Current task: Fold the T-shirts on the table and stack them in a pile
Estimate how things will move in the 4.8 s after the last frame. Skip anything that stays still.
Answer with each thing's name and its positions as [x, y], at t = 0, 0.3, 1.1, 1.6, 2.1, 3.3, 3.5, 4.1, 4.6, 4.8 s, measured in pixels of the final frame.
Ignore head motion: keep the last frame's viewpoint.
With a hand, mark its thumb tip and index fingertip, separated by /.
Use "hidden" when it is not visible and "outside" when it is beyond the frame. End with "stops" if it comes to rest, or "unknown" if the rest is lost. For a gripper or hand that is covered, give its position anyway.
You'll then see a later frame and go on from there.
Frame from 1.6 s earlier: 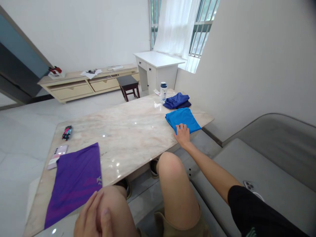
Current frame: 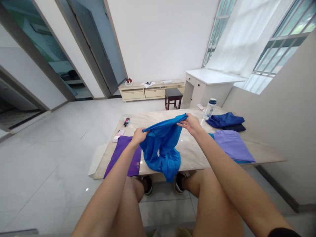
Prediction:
bright blue T-shirt with white logos: [162, 142] [161, 149] [157, 148] [165, 146] [169, 149] [168, 142] [176, 147] [162, 142] [174, 162] [182, 179]
left hand: [151, 131]/[150, 133] [141, 131]/[141, 127] [140, 133]/[142, 133] [157, 143]/[155, 135] [165, 135]/[166, 135] [153, 142]/[152, 139] [170, 151]/[167, 134] [162, 125]/[160, 127] [192, 189]/[187, 187] [178, 202]/[179, 200]
right hand: [183, 114]/[183, 115] [175, 134]/[174, 135] [169, 135]/[169, 136] [172, 136]/[168, 134] [178, 148]/[177, 145] [192, 120]/[191, 122] [179, 127]/[179, 130] [173, 154]/[169, 148] [185, 142]/[185, 142] [193, 161]/[192, 159]

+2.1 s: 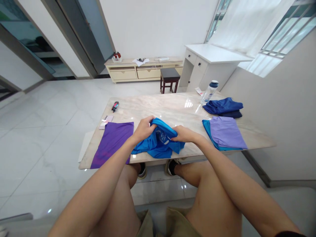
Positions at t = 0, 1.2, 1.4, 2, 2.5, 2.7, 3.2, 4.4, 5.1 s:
bright blue T-shirt with white logos: [161, 139] [160, 131] [169, 137] [152, 133] [165, 155] [174, 182] [161, 145] [152, 147] [143, 135]
left hand: [157, 124]/[158, 124] [144, 131]/[143, 128] [162, 142]/[160, 122] [153, 112]/[150, 115] [184, 184]/[178, 180] [167, 223]/[169, 210] [136, 125]/[134, 128] [167, 127]/[165, 127] [135, 110]/[137, 113]
right hand: [171, 138]/[170, 134] [189, 106]/[187, 108] [173, 115]/[173, 117] [165, 145]/[161, 138] [179, 132]/[179, 132] [188, 155]/[186, 151] [185, 123]/[184, 123] [157, 116]/[156, 118] [158, 135]/[156, 136]

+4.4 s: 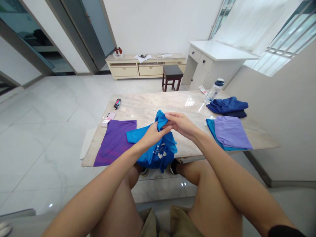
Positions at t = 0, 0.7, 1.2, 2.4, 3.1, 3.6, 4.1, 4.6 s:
bright blue T-shirt with white logos: [159, 146] [149, 134] [159, 135] [163, 148] [158, 134] [158, 135] stops
left hand: [174, 126]/[171, 126] [143, 108]/[144, 110] [131, 110]/[133, 110] [127, 136]/[132, 137] [125, 103]/[127, 103] [139, 124]/[141, 119] [132, 141]/[133, 141] [139, 141]/[132, 144]
right hand: [165, 115]/[163, 117] [164, 134]/[161, 135] [184, 116]/[183, 124] [193, 127]/[187, 126] [181, 103]/[177, 100] [175, 115]/[173, 111] [187, 137]/[188, 137] [176, 131]/[183, 134]

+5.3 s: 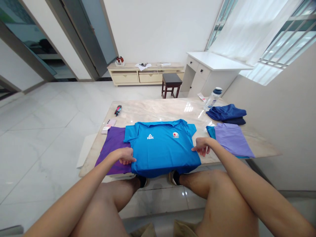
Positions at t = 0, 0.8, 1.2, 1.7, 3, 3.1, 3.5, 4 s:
left hand: [136, 162]/[130, 163] [127, 139]/[124, 143] [130, 136]/[127, 139] [125, 132]/[124, 131] [122, 135]/[120, 137] [123, 139]/[121, 140] stops

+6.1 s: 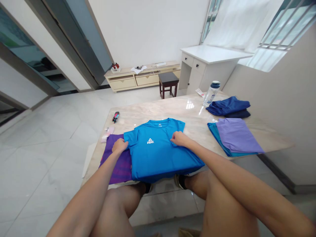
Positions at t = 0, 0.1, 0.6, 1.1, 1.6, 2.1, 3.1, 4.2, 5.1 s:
bright blue T-shirt with white logos: [160, 149] [161, 147] [162, 148] [162, 148] [164, 148] [164, 148] [166, 149] [162, 132] [166, 143]
left hand: [127, 142]/[126, 143] [126, 141]/[124, 140] [132, 136]/[129, 138] [130, 127]/[131, 133] [135, 139]/[135, 140] [125, 139]/[118, 137] [143, 132]/[140, 129] [130, 102]/[128, 102] [150, 166]/[153, 161]
right hand: [172, 139]/[174, 140] [172, 138]/[174, 138] [177, 135]/[177, 137] [177, 134]/[177, 136] [176, 134]/[177, 138] [175, 134]/[177, 138] [186, 129]/[184, 127] [178, 90]/[178, 90] [194, 152]/[189, 147]

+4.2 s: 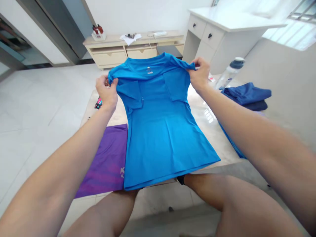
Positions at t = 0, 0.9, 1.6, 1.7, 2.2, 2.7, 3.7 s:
bright blue T-shirt with white logos: [160, 125] [167, 142] [167, 142] [167, 140] [161, 140] [158, 142] [148, 153]
left hand: [116, 82]/[113, 83] [145, 172]/[149, 165] [159, 159]/[155, 157] [167, 152]/[165, 151] [211, 149]/[196, 143] [200, 140]/[193, 139] [137, 158]/[137, 151]
right hand: [186, 68]/[187, 69] [200, 152]/[193, 146] [200, 133]/[201, 131] [200, 131]/[204, 130] [196, 138]/[202, 140] [189, 126]/[193, 135] [141, 118]/[140, 120]

